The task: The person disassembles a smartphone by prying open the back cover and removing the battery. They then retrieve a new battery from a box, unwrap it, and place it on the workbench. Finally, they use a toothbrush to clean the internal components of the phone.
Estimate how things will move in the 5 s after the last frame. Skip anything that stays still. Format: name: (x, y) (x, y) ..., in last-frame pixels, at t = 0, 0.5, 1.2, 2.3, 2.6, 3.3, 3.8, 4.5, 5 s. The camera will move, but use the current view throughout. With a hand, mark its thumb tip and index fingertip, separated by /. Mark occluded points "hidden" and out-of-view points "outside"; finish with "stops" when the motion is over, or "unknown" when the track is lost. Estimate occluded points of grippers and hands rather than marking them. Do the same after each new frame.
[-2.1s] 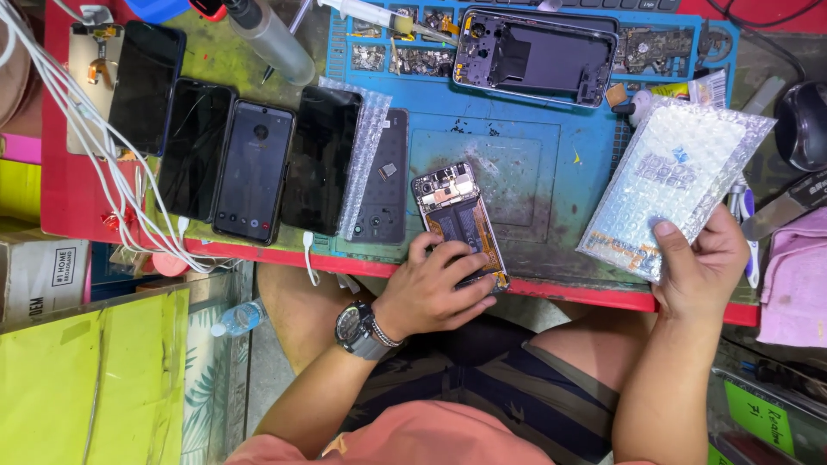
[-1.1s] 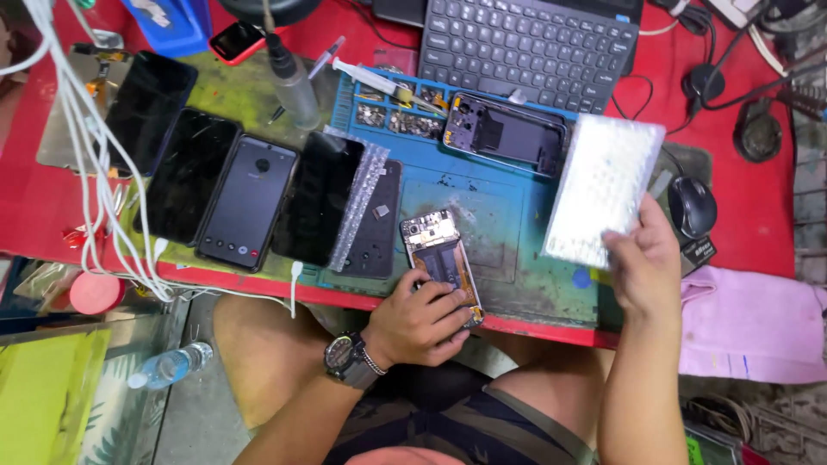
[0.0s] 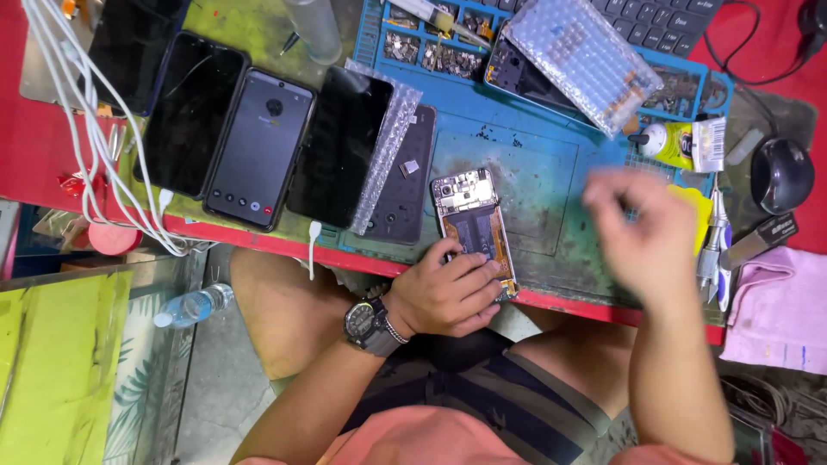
opened smartphone with exposed internals: (474, 235) (475, 233) (475, 233) (476, 234) (476, 234) (476, 233) (482, 230) (488, 236) (477, 252)
white and purple toothbrush: (722, 248) (722, 248) (722, 248) (722, 248) (722, 248) (722, 248) (722, 248) (711, 213) (625, 104)
left hand: (500, 304)/(498, 285) (502, 300)/(505, 282) (502, 298)/(504, 281) (504, 302)/(480, 296) (504, 299)/(475, 299) (505, 300)/(477, 298) (507, 305)/(519, 294) (514, 310)/(515, 295) (365, 30)/outside
right hand: (596, 191)/(588, 196) (521, 289)/(519, 282) (527, 286)/(521, 280) (531, 288)/(524, 284) (532, 288)/(526, 285) (533, 285)/(528, 283) (544, 286)/(540, 282) (718, 225)/(715, 223) (618, 129)/(626, 118)

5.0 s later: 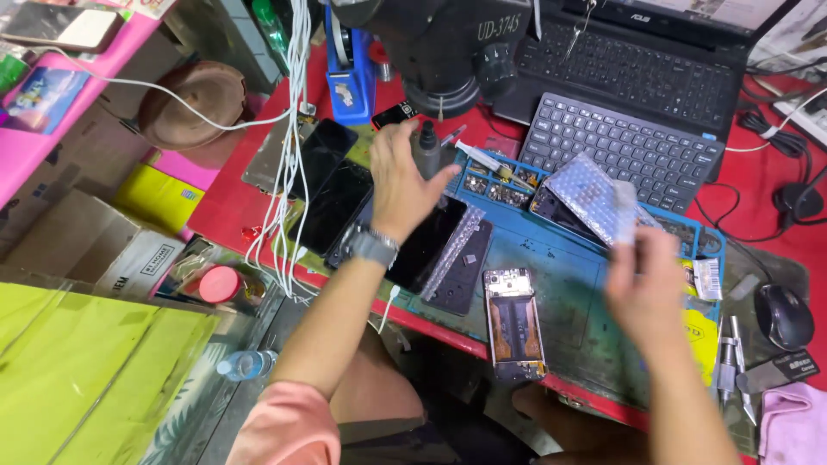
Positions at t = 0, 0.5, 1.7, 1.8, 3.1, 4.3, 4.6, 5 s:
white and purple toothbrush: (625, 232) (482, 185) (484, 189) (485, 189) (577, 432) (548, 433) (548, 438) (588, 442)
left hand: (458, 168)/(416, 124) (432, 149)/(424, 108) (463, 169)/(479, 134) (463, 168)/(479, 133) (442, 180)/(415, 136) (536, 379)/(534, 322) stops
right hand: (621, 247)/(627, 241) (485, 203)/(482, 182) (484, 208)/(484, 186) (485, 208)/(486, 185) (580, 456)/(577, 450) outside/(551, 429) outside/(550, 430) outside/(595, 440)

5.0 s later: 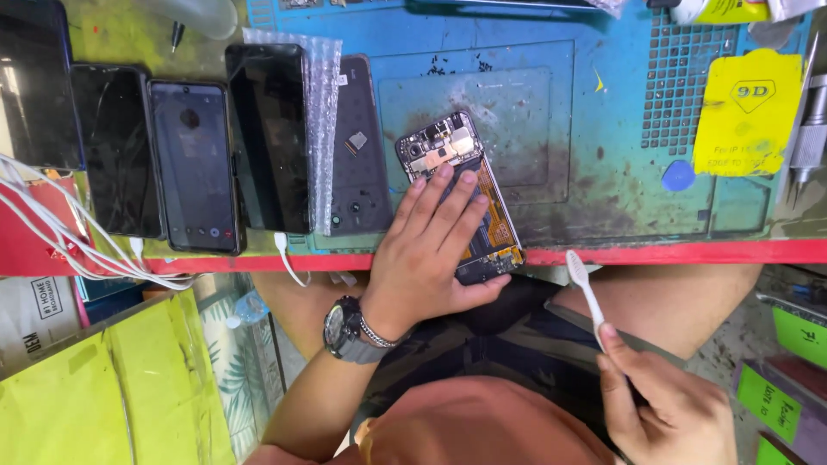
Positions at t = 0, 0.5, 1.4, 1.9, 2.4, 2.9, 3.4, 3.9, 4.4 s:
white and purple toothbrush: (598, 320) (537, 291) (550, 320) (538, 301) (535, 295) (537, 293) (572, 321) (537, 291) (537, 288)
right hand: (606, 360)/(606, 327) (553, 328)/(538, 299) (576, 365)/(554, 333) (547, 341)/(542, 307) (551, 331)/(534, 305) (558, 339)/(540, 299) (594, 365)/(579, 361) (553, 322)/(537, 298) (553, 328)/(536, 296)

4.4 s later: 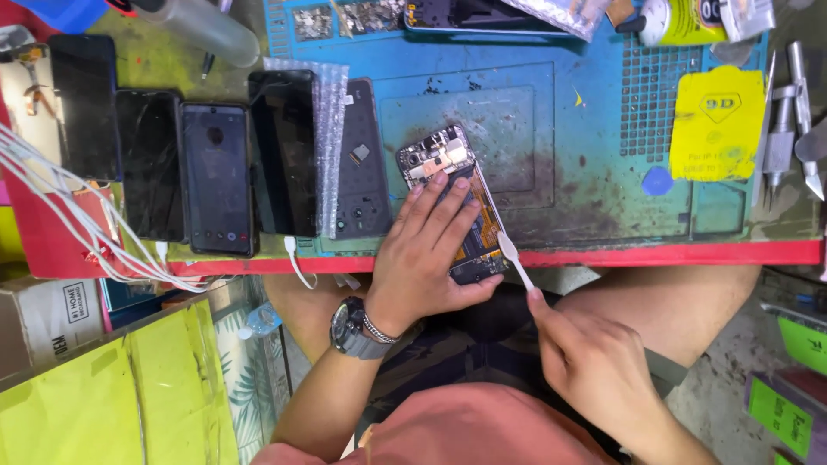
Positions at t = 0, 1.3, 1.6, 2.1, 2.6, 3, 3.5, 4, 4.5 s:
white and purple toothbrush: (530, 287) (531, 294) (535, 301) (535, 294) (546, 305) (528, 284) (526, 279) (566, 322) (529, 279)
right hand: (546, 326)/(529, 294) (546, 335)/(530, 299) (553, 344)/(535, 307) (552, 346)/(534, 305) (554, 346)/(549, 314) (545, 326)/(526, 293) (541, 318)/(526, 289) (576, 364)/(574, 333) (545, 319)/(529, 288)

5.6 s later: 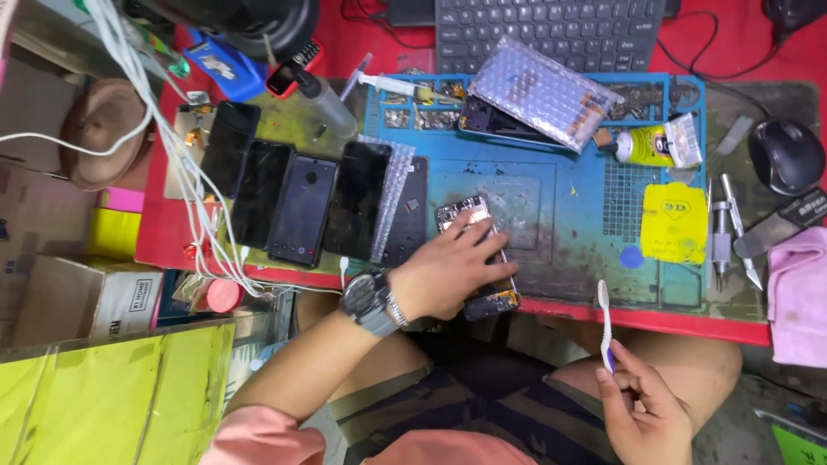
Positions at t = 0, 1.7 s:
opened smartphone with exposed internals: (477, 256) (504, 229)
white and purple toothbrush: (606, 338) (641, 253)
left hand: (459, 286)/(516, 268) outside
right hand: (604, 373)/(619, 343) (501, 264)/(527, 219)

